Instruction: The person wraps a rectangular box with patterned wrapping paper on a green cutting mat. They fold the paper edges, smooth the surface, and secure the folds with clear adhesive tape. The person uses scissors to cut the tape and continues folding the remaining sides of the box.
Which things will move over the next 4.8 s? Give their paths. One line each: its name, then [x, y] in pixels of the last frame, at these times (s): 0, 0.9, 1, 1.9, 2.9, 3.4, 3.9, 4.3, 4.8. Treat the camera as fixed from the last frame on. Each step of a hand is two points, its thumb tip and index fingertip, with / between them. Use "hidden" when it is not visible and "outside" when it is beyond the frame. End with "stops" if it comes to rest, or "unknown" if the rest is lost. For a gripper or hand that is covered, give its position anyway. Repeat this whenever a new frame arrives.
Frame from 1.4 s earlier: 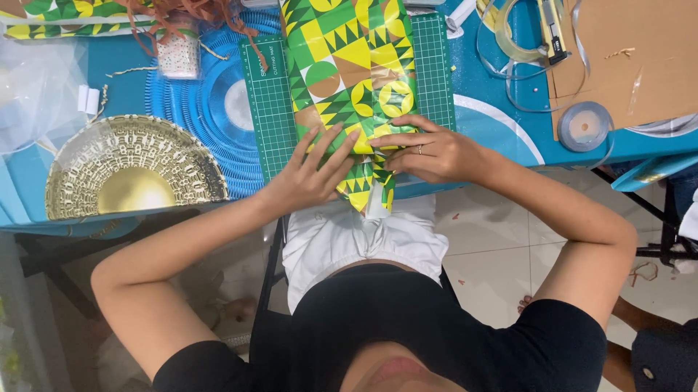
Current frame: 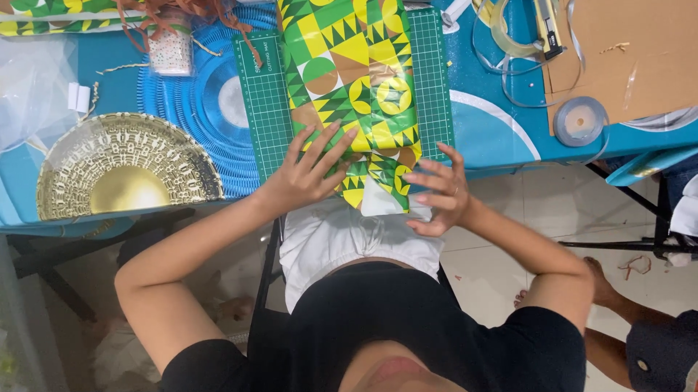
left hand: [350, 161]/[345, 162] [342, 165]/[344, 161] [341, 166]/[343, 161] [340, 161]/[345, 157] [348, 168]/[349, 159] [354, 159]/[364, 160] [358, 160]/[364, 159] [357, 160]/[369, 155] [361, 159]/[360, 154]
right hand: [407, 225]/[413, 200] [431, 189]/[415, 184] [444, 175]/[441, 167] [426, 152]/[418, 156] [399, 186]/[393, 179] [394, 183]/[382, 178] [389, 184]/[380, 182] [380, 185]/[372, 174] [380, 168]/[373, 165]

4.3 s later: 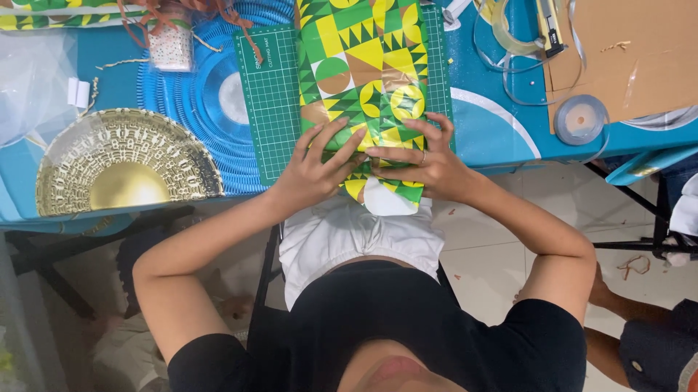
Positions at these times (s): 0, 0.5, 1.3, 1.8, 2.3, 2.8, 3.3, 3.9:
left hand: [358, 157]/[369, 152] [361, 156]/[361, 152] [359, 156]/[358, 157] [362, 156]/[357, 159] [364, 160]/[356, 161] [358, 158]/[349, 161] [354, 159]/[345, 164] [355, 162]/[352, 155]
right hand: [380, 182]/[373, 172] [380, 166]/[373, 162] [378, 166]/[386, 159] [400, 186]/[397, 149] [411, 168]/[402, 162] [439, 168]/[426, 162] [441, 166]/[425, 162] [436, 166]/[410, 163]

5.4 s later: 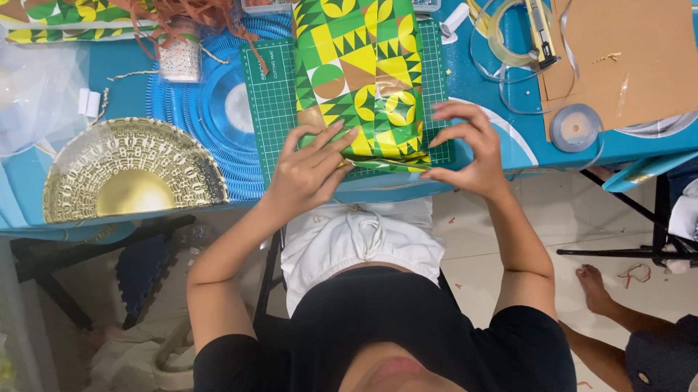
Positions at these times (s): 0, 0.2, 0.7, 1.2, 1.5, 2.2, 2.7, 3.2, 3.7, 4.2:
box wrapped in green and yellow patterned paper: [358, 78] [358, 78] [358, 79] [352, 78] [335, 82] [329, 78] [333, 74] stops
left hand: [358, 162]/[345, 164] [355, 164]/[344, 166] [354, 245]/[365, 189] [323, 137]/[306, 84] [329, 141]/[310, 96] [361, 154]/[372, 131] [368, 143]/[415, 104] [368, 142]/[413, 102] [383, 137]/[414, 101] [386, 138]/[413, 100]
right hand: [418, 175]/[429, 144] [408, 167]/[421, 152] [440, 174]/[433, 166] [427, 152]/[405, 109] [432, 127]/[390, 102] [421, 119]/[400, 99] [394, 199]/[422, 189] [418, 187]/[426, 164] [413, 196]/[416, 172] [395, 142]/[414, 152]

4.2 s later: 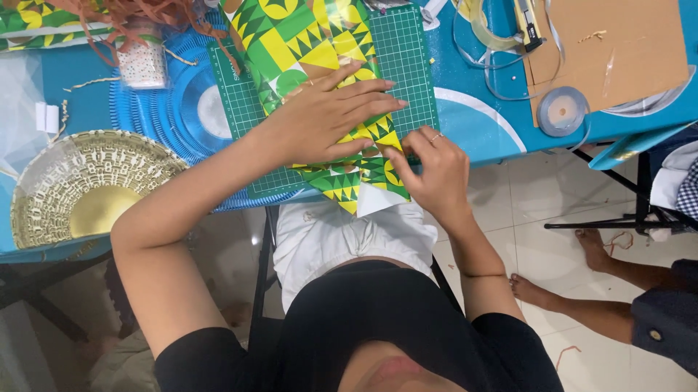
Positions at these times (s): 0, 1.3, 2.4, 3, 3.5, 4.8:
right hand: [387, 146]/[407, 155] [397, 150]/[390, 164] [385, 137]/[382, 133] [370, 140]/[369, 123] [378, 141]/[398, 113] [377, 167]/[351, 157]

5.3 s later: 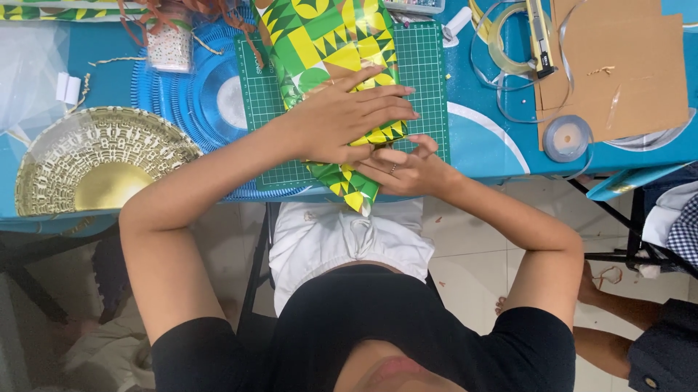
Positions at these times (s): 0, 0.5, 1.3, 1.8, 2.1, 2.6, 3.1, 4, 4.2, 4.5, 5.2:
left hand: [380, 149]/[415, 116] [391, 149]/[396, 88] [338, 164]/[362, 147] [302, 188]/[298, 178] [321, 194]/[320, 185] [322, 193]/[325, 190] [328, 187]/[321, 183] [329, 177]/[322, 171] [337, 169]/[328, 160] [343, 173]/[339, 162] [357, 159]/[347, 149]
right hand: [363, 176]/[354, 160] [368, 150]/[343, 155] [357, 185]/[342, 181] [352, 197]/[339, 178] [354, 197]/[340, 181] [351, 177]/[337, 181] [350, 179]/[346, 180] [350, 191]/[360, 175] [353, 187]/[362, 173] [355, 164]/[360, 164] [362, 144]/[377, 129]

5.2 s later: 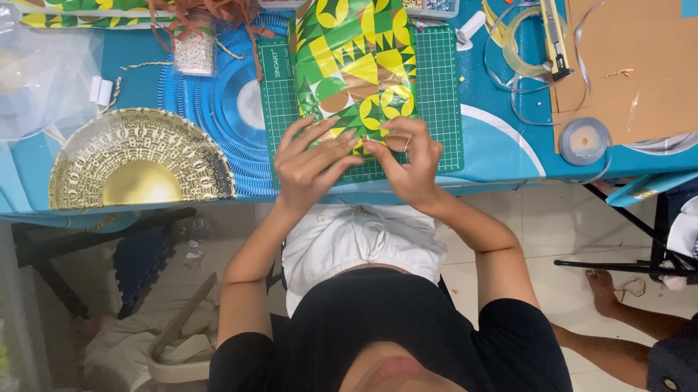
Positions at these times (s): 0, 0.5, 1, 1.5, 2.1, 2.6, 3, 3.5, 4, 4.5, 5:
roll of clear adhesive tape: [536, 41] [536, 41] [536, 41] [536, 41] [536, 41] [537, 47] [478, 64] [370, 96] [405, 77] [379, 97] [376, 100]
left hand: [366, 157]/[357, 146] [365, 142]/[353, 147] [359, 133]/[360, 130] [361, 137]/[357, 135] [365, 140]/[366, 125] [367, 150]/[366, 125] [364, 151]/[366, 126] [362, 152]/[356, 136] [366, 149]/[362, 136] [370, 148]/[359, 139] [370, 147]/[357, 145]
right hand: [371, 142]/[386, 127] [379, 165]/[363, 161] [377, 150]/[364, 135] [373, 157]/[363, 128] [366, 157]/[372, 115] [522, 62]/[527, 70] unknown

